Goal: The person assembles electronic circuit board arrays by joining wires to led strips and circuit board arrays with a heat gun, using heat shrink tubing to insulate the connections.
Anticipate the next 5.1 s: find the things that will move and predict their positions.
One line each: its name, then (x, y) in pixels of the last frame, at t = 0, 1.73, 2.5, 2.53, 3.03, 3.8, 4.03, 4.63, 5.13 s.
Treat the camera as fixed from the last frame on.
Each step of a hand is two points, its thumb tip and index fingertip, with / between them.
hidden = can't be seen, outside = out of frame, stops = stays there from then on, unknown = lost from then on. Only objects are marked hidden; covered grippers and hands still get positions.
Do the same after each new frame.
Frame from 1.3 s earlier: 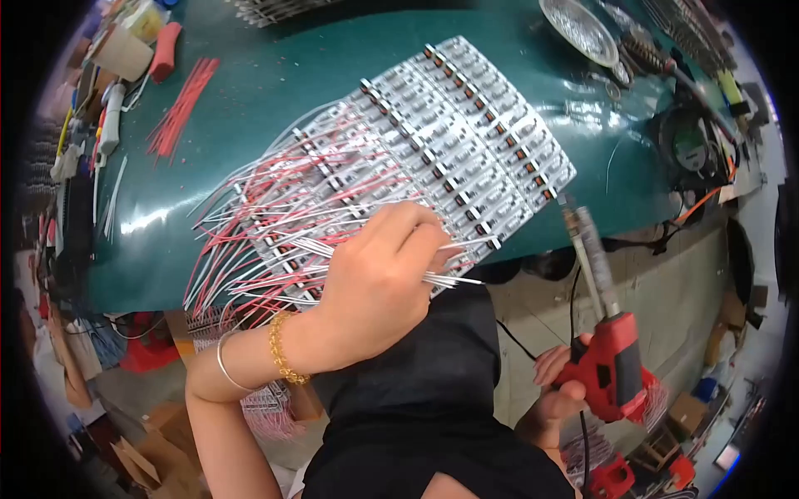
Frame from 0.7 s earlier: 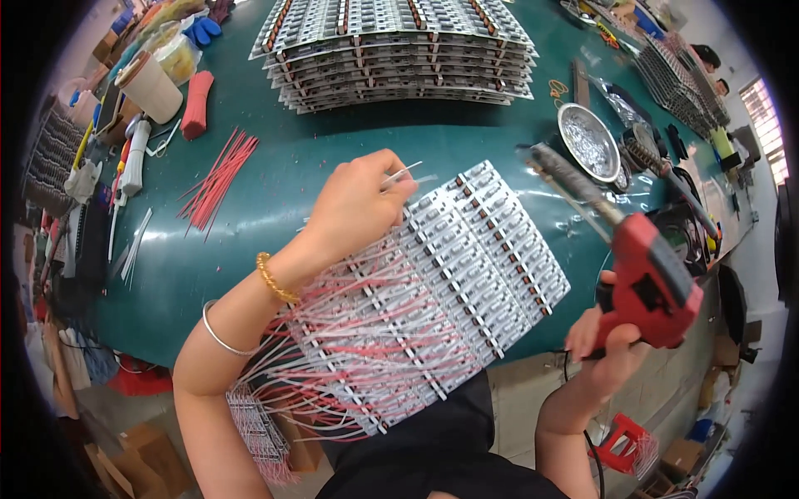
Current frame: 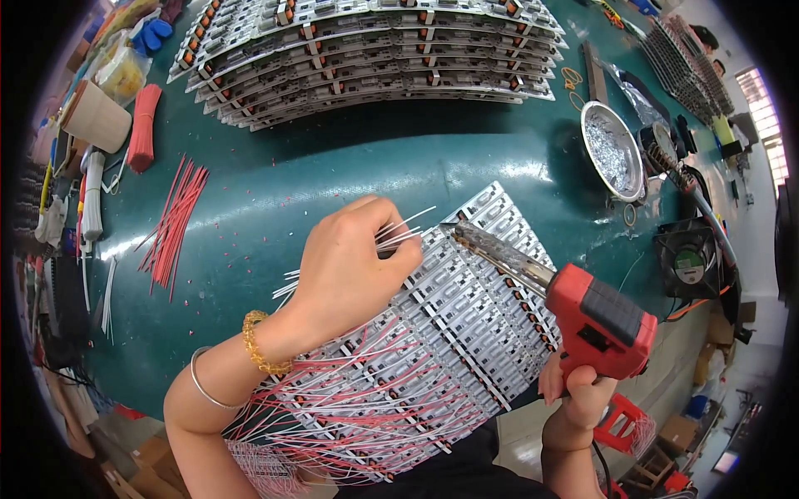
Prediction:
red soldering gun: (584, 306) (596, 329) (602, 340) (599, 338) (604, 343) (598, 345) (608, 354) (596, 356) (602, 361)
bunch of white wires: (387, 237) (410, 251) (424, 262) (424, 262) (430, 258) (429, 257) (416, 275) (335, 298) (333, 297)
left hand: (407, 242)/(388, 247) (423, 254)/(412, 249) (439, 257)/(430, 257) (439, 258)/(429, 258) (442, 260)/(428, 262) (446, 260)/(427, 261) (424, 247)/(411, 253) (455, 274)/(443, 274) (454, 272)/(444, 271)
right hand: (590, 376)/(562, 333) (587, 402)/(565, 339) (602, 412)/(573, 347) (599, 411)/(571, 347) (588, 415)/(568, 357) (583, 419)/(565, 351) (594, 425)/(569, 355) (591, 424)/(562, 361) (587, 428)/(564, 372)

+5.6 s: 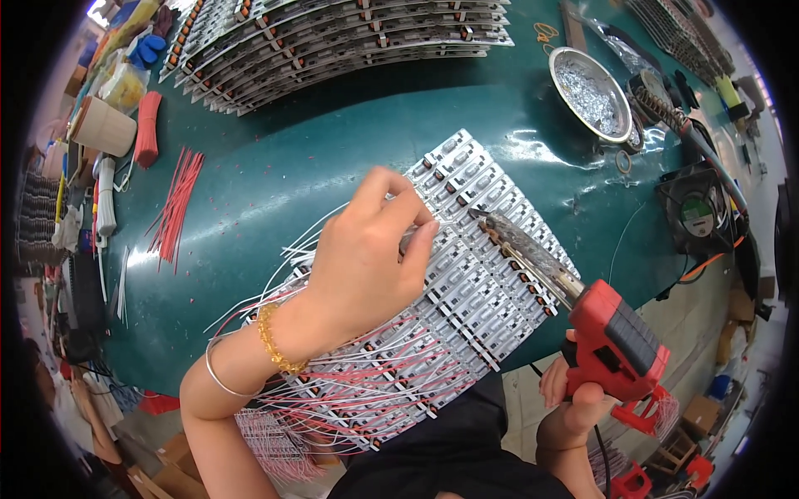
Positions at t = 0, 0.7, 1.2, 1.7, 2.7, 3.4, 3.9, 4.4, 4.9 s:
red soldering gun: (607, 321) (605, 325) (602, 331) (595, 339) (596, 350) (592, 348) (600, 351) (619, 354) (616, 359)
bunch of white wires: (407, 237) (314, 249) (432, 243) (431, 242) (431, 238) (446, 265) (469, 254) hidden hidden
bunch of white wires: (122, 287) (122, 287) (122, 287) (122, 287) (122, 287) (122, 287) (122, 287) (122, 287) (127, 268)
left hand: (427, 225)/(416, 224) (434, 231)/(424, 230) (439, 244)/(431, 242) unknown
right hand: (591, 399)/(565, 326) (593, 398)/(562, 339) (590, 404)/(566, 340) (571, 407)/(563, 354) (575, 421)/(559, 382) (581, 417)/(560, 355) (582, 420)/(564, 350) (597, 403)/(590, 339) (585, 405)/(577, 343)

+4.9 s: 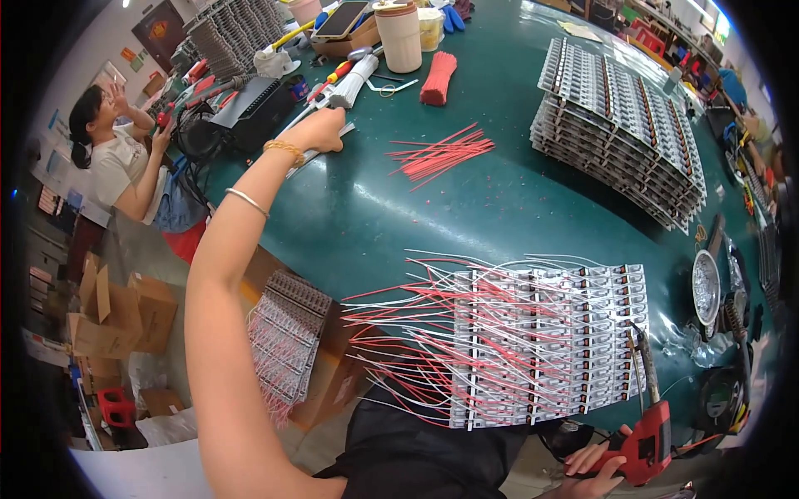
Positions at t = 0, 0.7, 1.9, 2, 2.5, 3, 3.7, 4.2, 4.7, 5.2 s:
red soldering gun: (650, 437) (647, 456) (616, 468) (621, 464) (631, 466) (625, 466) (623, 469) (620, 482) (610, 479) (618, 480)
bunch of white wires: (325, 145) (395, 111) (601, 320) (611, 334) (616, 348) (613, 345) (611, 349) (608, 364) stops
left hand: (334, 143)/(334, 128) (388, 118)/(383, 121) unknown
right hand: (622, 459)/(629, 423) (621, 483)/(624, 445) (576, 497)/(585, 459) (591, 495)/(589, 459) (614, 494)/(604, 455) (607, 495)/(596, 459) (601, 498)/(598, 456) outside/(595, 468) outside/(569, 491) outside/(571, 489)

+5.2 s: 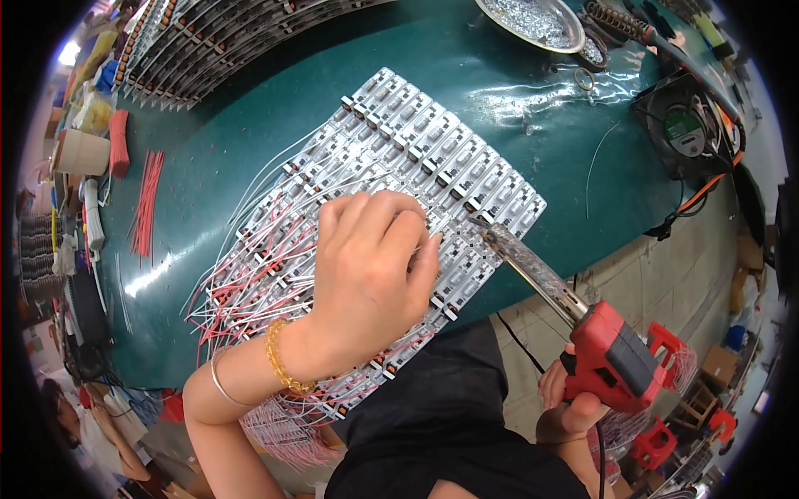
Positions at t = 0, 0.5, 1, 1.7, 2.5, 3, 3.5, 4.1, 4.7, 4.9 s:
red soldering gun: (607, 344) (594, 349) (602, 350) (613, 349) (607, 356) (614, 360) (611, 369) (617, 371) (644, 332) (649, 327)
bunch of white wires: (428, 240) (443, 246) (448, 241) (443, 224) (463, 248) (467, 250) (473, 258) (479, 259) (112, 286) (120, 299)
left hand: (425, 243)/(418, 240) (436, 249)/(433, 250) (437, 246)/(432, 250) (435, 238)/(425, 241) (452, 253)/(447, 259) (451, 251)/(447, 256) (463, 265)/(458, 264) (464, 266)/(464, 266) (104, 290)/(104, 297) (114, 295)/(110, 297)
right hand: (590, 411)/(551, 381) (573, 411)/(545, 380) (584, 415)/(555, 393) (595, 411)/(562, 397) (594, 414)/(559, 400) (592, 429)/(569, 348) (597, 428)/(573, 356) (593, 430)/(574, 352) (624, 391)/(603, 320) (622, 387)/(612, 312)

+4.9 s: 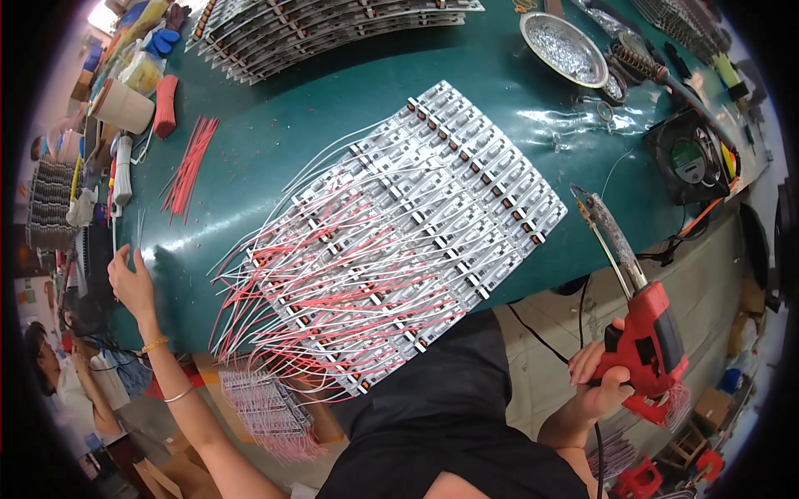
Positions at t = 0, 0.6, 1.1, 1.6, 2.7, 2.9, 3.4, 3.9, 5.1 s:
red soldering gun: (650, 324) (696, 349) (670, 343) (662, 323) (657, 308) (655, 308) (654, 300) (659, 277) (564, 200)
bunch of loose red wires: (190, 167) (194, 151) (202, 150) (190, 160) (153, 195) (153, 195) (164, 183) (294, 156) (368, 143)
left hand: (131, 254)/(126, 255) (192, 157)/(181, 134) (193, 165)/(201, 140) (198, 159)/(192, 155) (135, 179)/(148, 172) (132, 176)/(145, 168) (169, 169)/(179, 172) (326, 154)/(309, 168) (388, 135)/(368, 140)
right hand: (627, 377)/(618, 314) (656, 400)/(666, 324) (635, 386)/(643, 321) (634, 355)/(640, 308) (629, 340)/(634, 298) (628, 338)/(633, 297) (625, 336)/(628, 290) (607, 351)/(628, 255) (551, 263)/(537, 245)

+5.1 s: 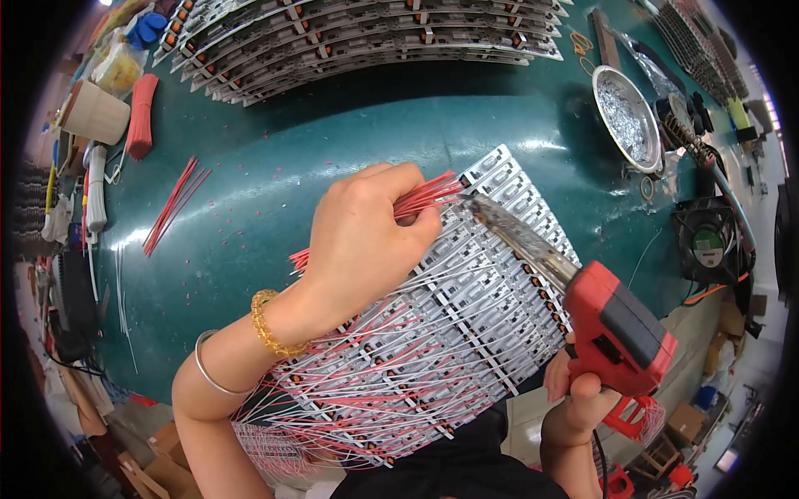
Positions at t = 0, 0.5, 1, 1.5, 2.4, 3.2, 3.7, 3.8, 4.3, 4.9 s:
red soldering gun: (605, 308) (603, 307) (609, 312) (612, 321) (605, 325) (607, 330) (603, 334) (601, 333) (614, 339) (705, 240)
bunch of loose red wires: (399, 208) (399, 207) (395, 208) (414, 214) (416, 222) (422, 239) (426, 239) (422, 239) (426, 238) (416, 240)
left hand: (428, 205)/(403, 208) (424, 206)/(401, 207) (428, 206)/(405, 207) (444, 214)/(422, 216) (436, 213)/(426, 209) (447, 236)/(434, 230) (447, 235)/(436, 230) (445, 236)/(434, 230) (447, 235)/(434, 231) (451, 235)/(443, 228)
right hand: (588, 384)/(566, 336) (571, 386)/(573, 320) (587, 396)/(576, 318) (601, 400)/(579, 329) (582, 402)/(573, 331) (593, 406)/(570, 348) (590, 393)/(575, 354) (583, 399)/(570, 349) (597, 412)/(577, 347) (684, 274)/(673, 252)

